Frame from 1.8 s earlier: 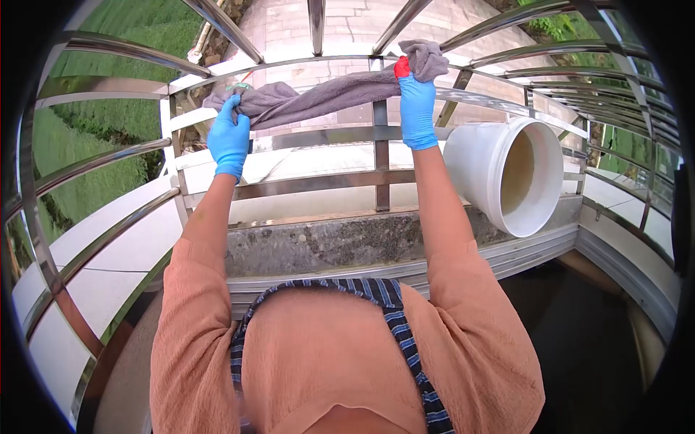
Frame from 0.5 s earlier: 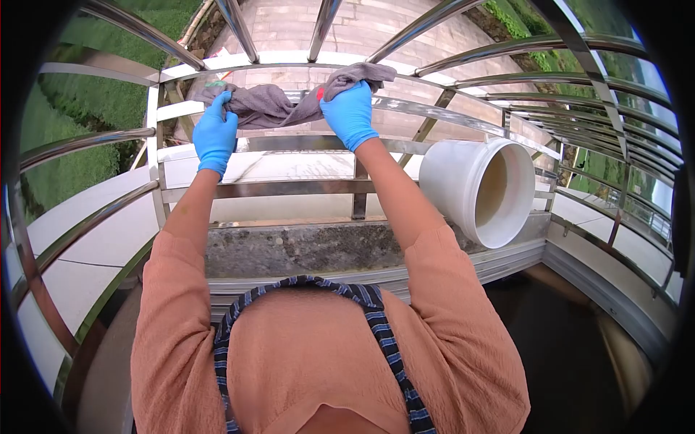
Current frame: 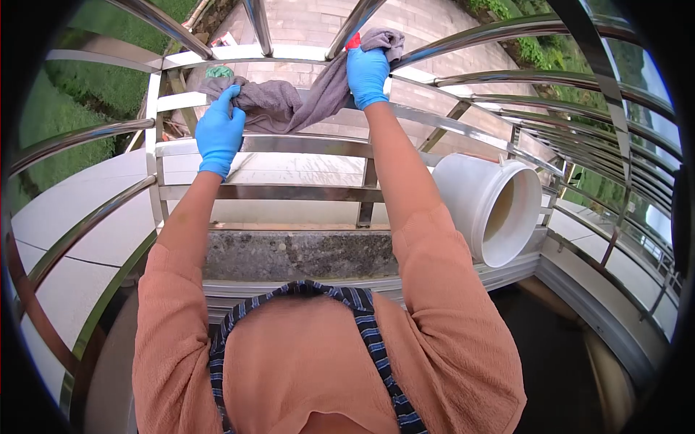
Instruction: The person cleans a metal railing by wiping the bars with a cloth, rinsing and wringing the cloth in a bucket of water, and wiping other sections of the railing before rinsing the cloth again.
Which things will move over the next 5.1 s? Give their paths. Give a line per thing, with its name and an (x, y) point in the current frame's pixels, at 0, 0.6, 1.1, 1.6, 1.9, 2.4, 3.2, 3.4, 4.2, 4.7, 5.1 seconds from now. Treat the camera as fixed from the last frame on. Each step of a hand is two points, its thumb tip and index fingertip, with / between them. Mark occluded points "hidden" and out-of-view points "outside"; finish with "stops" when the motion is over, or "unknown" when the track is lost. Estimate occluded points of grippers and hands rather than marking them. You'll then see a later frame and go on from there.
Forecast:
gray-purple cleaning cloth: (306, 105) (300, 85) (302, 84) (300, 86) (301, 87) (315, 112) (303, 105) (304, 107) (275, 96) (259, 92) (245, 89)
left hand: (236, 109)/(237, 91) (236, 107)/(237, 90) (236, 107)/(237, 90) (236, 107)/(237, 90) (235, 107)/(237, 90) (236, 110)/(237, 90) (235, 110)/(236, 91) (236, 109)/(237, 91) (233, 109)/(232, 91) (231, 108)/(227, 89) (228, 108)/(222, 88)
right hand: (349, 39)/(357, 50) (365, 37)/(369, 43) (358, 64)/(360, 58) (366, 72)/(366, 64) (365, 85)/(366, 78) (399, 125)/(401, 107) (375, 80)/(397, 83) (362, 67)/(373, 68) (324, 61)/(317, 57) (266, 58)/(264, 55) (253, 58)/(247, 57)

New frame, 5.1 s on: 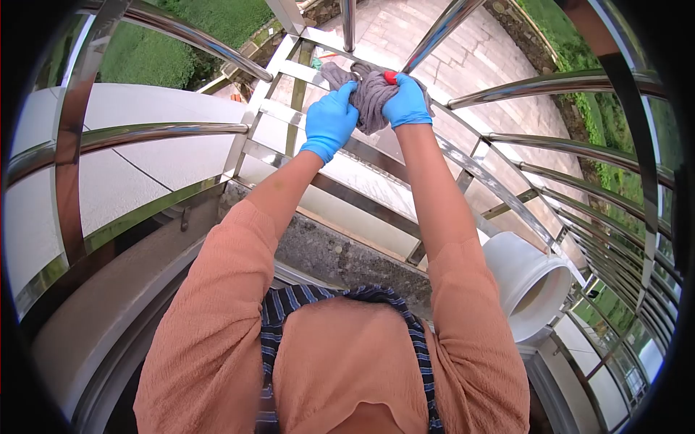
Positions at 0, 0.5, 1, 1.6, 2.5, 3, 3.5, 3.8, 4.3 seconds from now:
gray-purple cleaning cloth: (371, 97) (401, 128) (405, 127) (393, 123) (376, 110) (362, 109) (351, 102) (362, 105) (364, 104)
left hand: (350, 105)/(353, 85) (345, 105)/(346, 84) (348, 65)/(347, 65) (323, 55)/(318, 56) (302, 59)/(317, 58) (360, 15)/(364, 12) (340, 35)/(338, 35) (335, 36)/(323, 29) (351, 35)/(342, 33)
right hand: (390, 73)/(384, 69) (432, 120)/(441, 128) (431, 119)/(440, 129) (430, 122)/(442, 130) (433, 124)/(442, 131) (355, 171)/(381, 154) (363, 157)/(374, 146) (374, 153)/(385, 144) (387, 140)/(396, 130)

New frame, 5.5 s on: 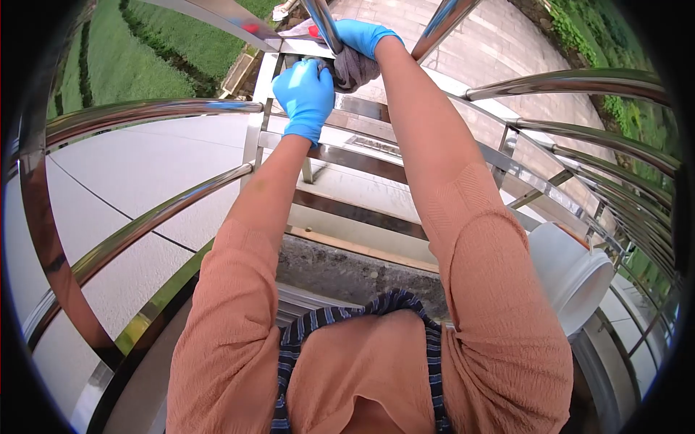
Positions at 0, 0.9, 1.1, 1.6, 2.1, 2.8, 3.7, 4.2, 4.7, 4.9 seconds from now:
gray-purple cleaning cloth: (352, 68) (333, 64) (343, 77) (424, 99) (433, 92) (444, 79) (466, 134) (468, 134) (527, 158) (486, 134)
left hand: (325, 68)/(321, 69) (321, 68)/(311, 70) (318, 67)/(309, 69) (320, 65)/(315, 67) (420, 101)/(408, 104) (417, 99)/(407, 102) (446, 181)/(447, 174) (449, 171)/(445, 169) stops
right hand: (315, 27)/(320, 45) (331, 44)/(341, 41) (334, 42)/(347, 37) (464, 129)/(464, 115) (393, 49)/(403, 71) (439, 97)/(446, 86) (464, 82)/(466, 97) (490, 98)/(498, 102) (597, 193)/(586, 165) (523, 98)/(518, 104)

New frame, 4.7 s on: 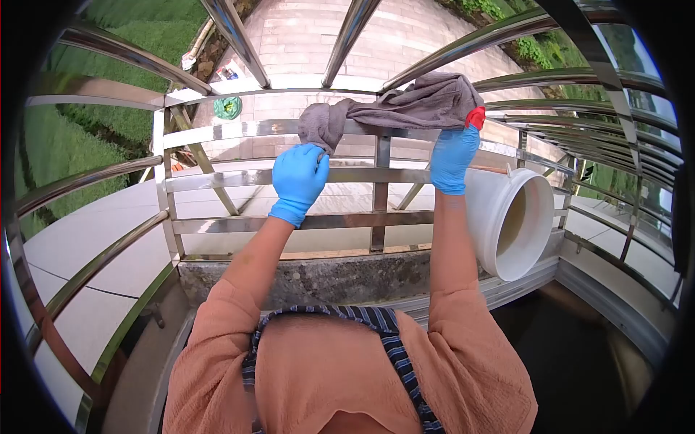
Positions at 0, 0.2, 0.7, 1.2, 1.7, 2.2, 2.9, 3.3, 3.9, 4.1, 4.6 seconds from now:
gray-purple cleaning cloth: (389, 112) (351, 110) (352, 113) (353, 163) (404, 390) (519, 385) (580, 274) (508, 193) (566, 274) (568, 270) (510, 225)
left hand: (325, 157)/(320, 156) (326, 155)/(321, 156) (324, 157)/(319, 156) (317, 220)/(325, 216) outside outside (638, 309)/(634, 305) (530, 223)/(511, 214) (555, 238)/(556, 221) (557, 227)/(555, 219) (535, 224)/(521, 209)
right hand: (478, 111)/(460, 92) (381, 62)/(383, 70) (402, 56)/(394, 59) (391, 149)/(389, 143) (532, 337)/(516, 301) (625, 316)/(634, 299) (545, 246)/(549, 226) (480, 218)/(474, 199) (598, 297)/(604, 296) (601, 292)/(611, 289) (500, 227)/(493, 198)

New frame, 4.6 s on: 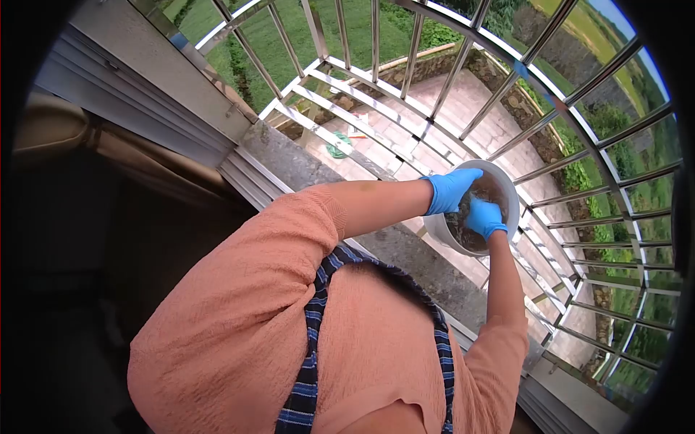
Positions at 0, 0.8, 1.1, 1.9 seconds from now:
gray-purple cleaning cloth: (472, 204) (509, 190) (520, 181) (498, 185)
left hand: (481, 171)/(480, 182) (491, 213)/(513, 193) (515, 214)/(532, 185) (509, 208)/(508, 192)
right hand: (466, 218)/(467, 191) (546, 178)/(544, 163) (550, 226)/(522, 177) (502, 161)/(503, 152)

